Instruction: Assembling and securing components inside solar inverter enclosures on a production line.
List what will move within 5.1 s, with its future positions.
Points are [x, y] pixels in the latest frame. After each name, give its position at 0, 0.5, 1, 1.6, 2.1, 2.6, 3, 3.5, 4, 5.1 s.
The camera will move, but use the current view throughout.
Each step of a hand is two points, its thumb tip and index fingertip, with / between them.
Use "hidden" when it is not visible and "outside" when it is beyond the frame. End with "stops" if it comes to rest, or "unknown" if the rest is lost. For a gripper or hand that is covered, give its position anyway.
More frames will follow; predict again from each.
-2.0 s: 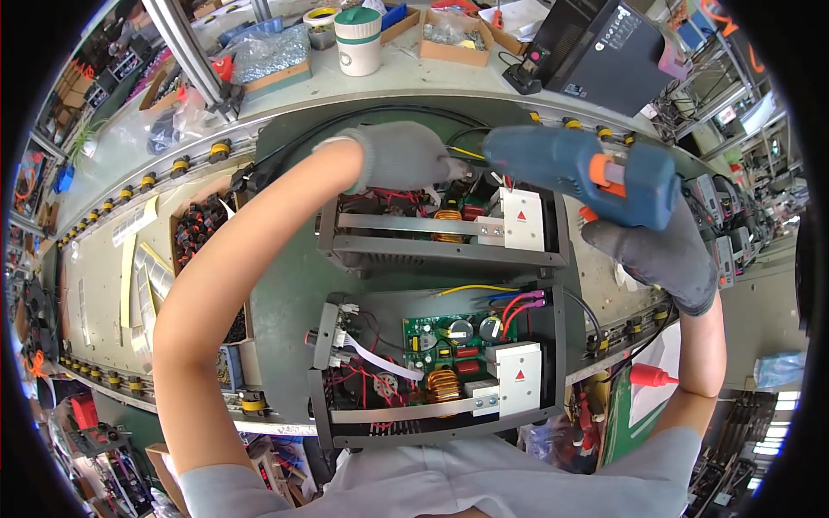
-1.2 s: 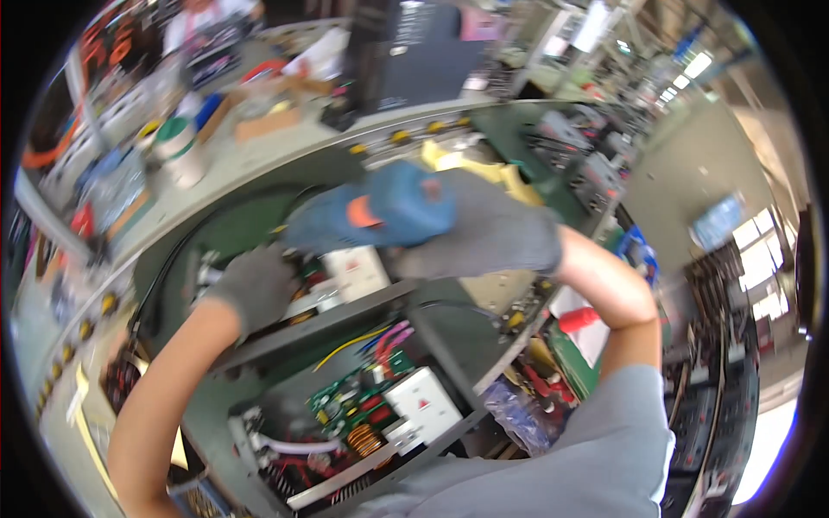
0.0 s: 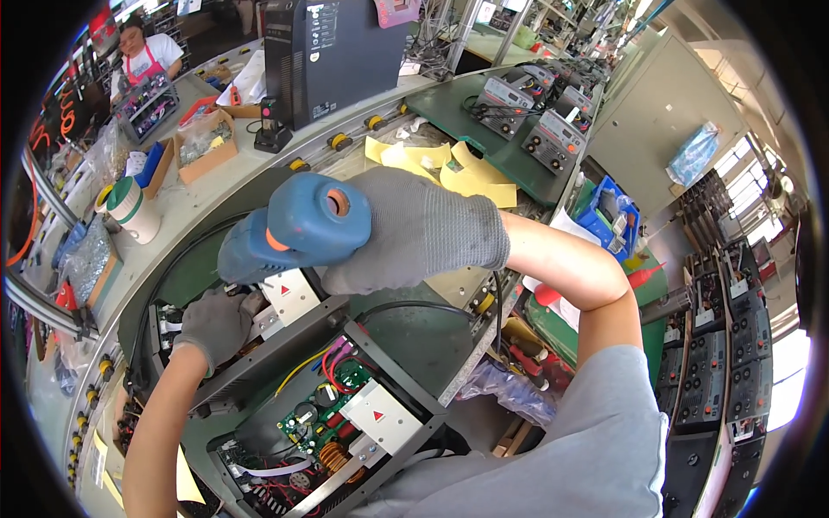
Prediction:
blue hot glue gun: [298, 227] [301, 227] [279, 218] [311, 204] [315, 206] [265, 233] [237, 250] [226, 251] [228, 251] [251, 224]
left hand: [252, 301]/[248, 304] [233, 296]/[236, 290] [242, 305]/[238, 296] [234, 297]/[228, 299] [234, 303]/[220, 284] [242, 313]/[234, 276] [237, 305]/[237, 293] [230, 306]/[232, 304] [241, 302]/[234, 299] [229, 314]/[233, 302]
right hand: [347, 285]/[354, 266] [331, 266]/[319, 230] [315, 266]/[307, 233] [344, 246]/[331, 216] [348, 251]/[336, 211] [298, 267]/[290, 242] [282, 270]/[293, 252] [261, 276]/[254, 248] [261, 270]/[271, 239] [284, 257]/[285, 232]

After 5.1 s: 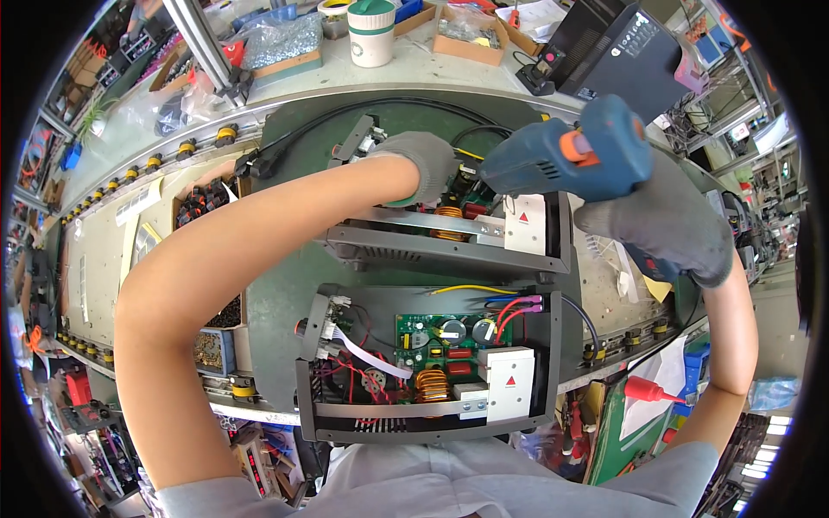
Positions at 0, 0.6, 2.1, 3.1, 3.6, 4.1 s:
blue hot glue gun: [573, 155] [620, 175] [609, 329] [520, 370] [721, 421] [666, 412]
left hand: [422, 189]/[429, 183] [427, 189]/[426, 181] [439, 248]/[445, 231] [375, 343]/[377, 327] [367, 340]/[368, 322] [341, 325]/[339, 301]
right hand: [589, 210]/[588, 188] [630, 242]/[634, 211] [606, 392]/[612, 338] [522, 419]/[540, 377] [696, 461]/[717, 416] [658, 406]/[659, 406]

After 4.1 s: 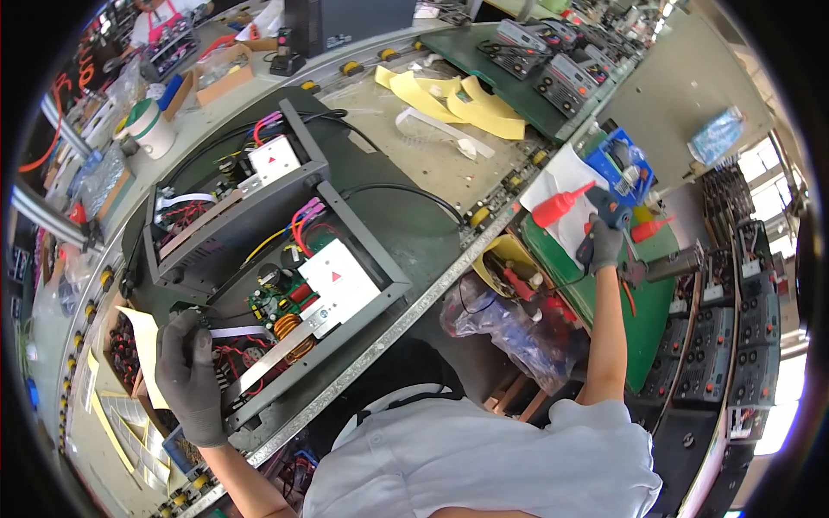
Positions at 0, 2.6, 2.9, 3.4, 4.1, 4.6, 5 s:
red pneumatic screwdriver: hidden [273, 27] [389, 110] [420, 159] [471, 160] [488, 114] [454, 99]
left hand: [200, 335]/[191, 319] [183, 449]/[181, 443] [170, 447]/[173, 439] [188, 440]/[185, 438] [141, 401]/[142, 387] [278, 223]/[297, 259] [291, 219]/[309, 249]
right hand: [594, 215]/[595, 215] [259, 6]/[249, 10] [385, 122]/[342, 96] [424, 188]/[365, 156] [522, 157]/[471, 85] [553, 101]/[499, 47] [508, 83]/[457, 43]

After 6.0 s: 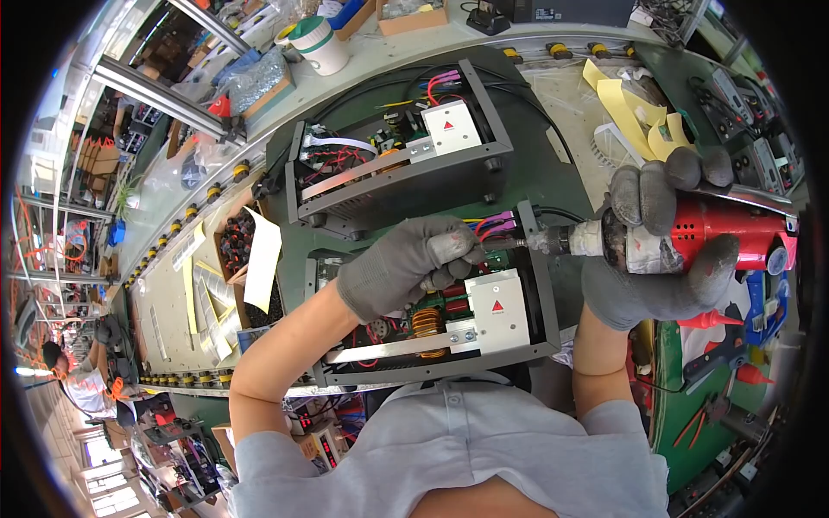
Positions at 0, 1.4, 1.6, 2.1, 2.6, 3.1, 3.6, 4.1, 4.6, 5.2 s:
red pneumatic screwdriver: [680, 234] [665, 233] [659, 227] [641, 221] [616, 209] [586, 208] [580, 197] [582, 158] [573, 141] [567, 144]
yellow ground wire: [471, 220] [479, 202] [475, 203] [477, 208] [479, 205] [480, 204] [483, 208] stops
left hand: [468, 233]/[474, 258] [464, 218]/[458, 225] [462, 216]/[446, 217] [467, 222]/[452, 234] [474, 217]/[459, 224] [475, 216]/[461, 223] [478, 222]/[463, 228] [473, 229]/[461, 230] stops
right hand: [728, 270]/[713, 170] [658, 233]/[648, 161] [645, 228]/[631, 156] [587, 215]/[596, 153] [588, 208]/[577, 152] [569, 211]/[537, 159] [501, 215]/[505, 159] [509, 183]/[519, 128] [488, 180]/[509, 132] [490, 173]/[505, 137]

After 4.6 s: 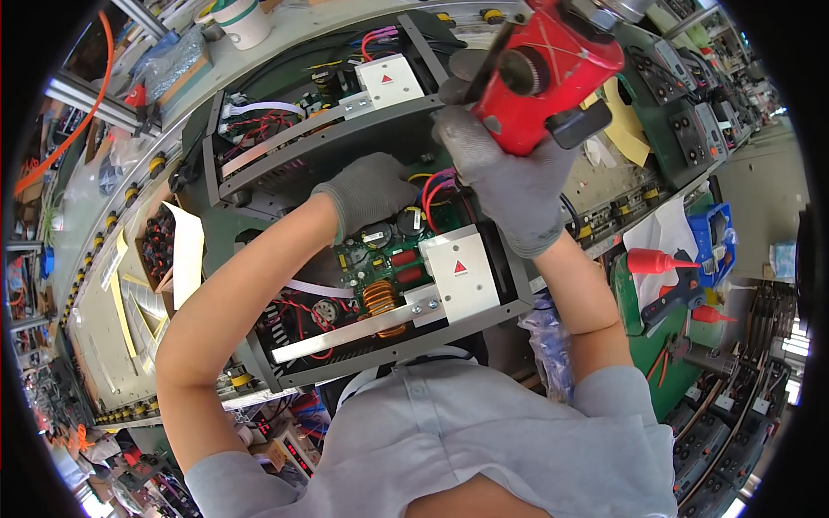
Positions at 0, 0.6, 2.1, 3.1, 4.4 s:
red pneumatic screwdriver: [538, 84] [534, 86] [598, 41] [592, 4] outside
left hand: [413, 195]/[398, 199] [416, 192]/[399, 198] [352, 104]/[380, 110] [338, 75]/[364, 98] outside
right hand: [440, 128]/[467, 75] [444, 119]/[463, 78] [618, 29]/outside outside outside

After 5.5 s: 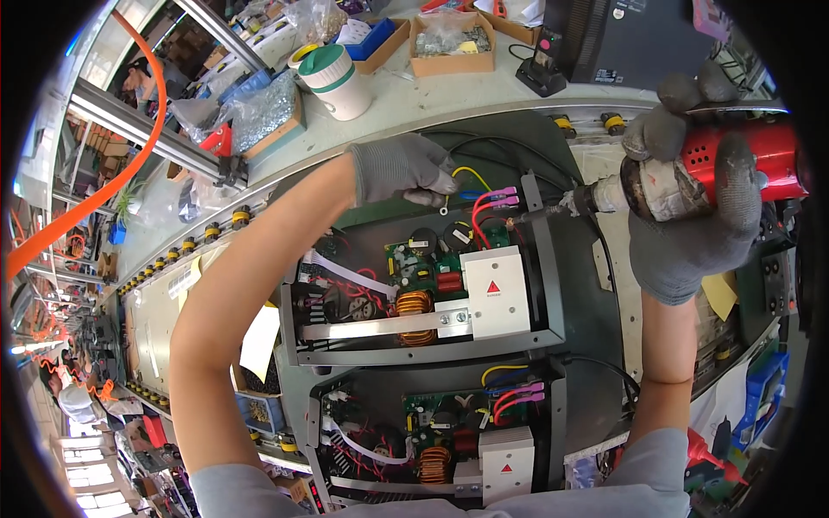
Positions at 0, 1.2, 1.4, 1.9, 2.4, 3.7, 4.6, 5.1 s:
red pneumatic screwdriver: [700, 171] [677, 167] [665, 157] [640, 154] [625, 142] [464, 80] [561, 53] hidden
yellow ground wire: [469, 171] [487, 168] [483, 174] [480, 184] [483, 181] hidden hidden hidden
left hand: [456, 188]/[448, 192] [481, 176]/[474, 179] [485, 193]/[477, 200] [481, 204]/[475, 208] [482, 207]/[478, 212] [487, 174]/[488, 146] [489, 209]/[497, 195] [455, 215]/[481, 206]
right hand: [749, 189]/[709, 75] [678, 151]/[628, 80] [651, 141]/[610, 84] [538, 186]/[551, 104] [527, 178]/[533, 123] [439, 157]/[464, 97] [502, 118]/[507, 113] unknown

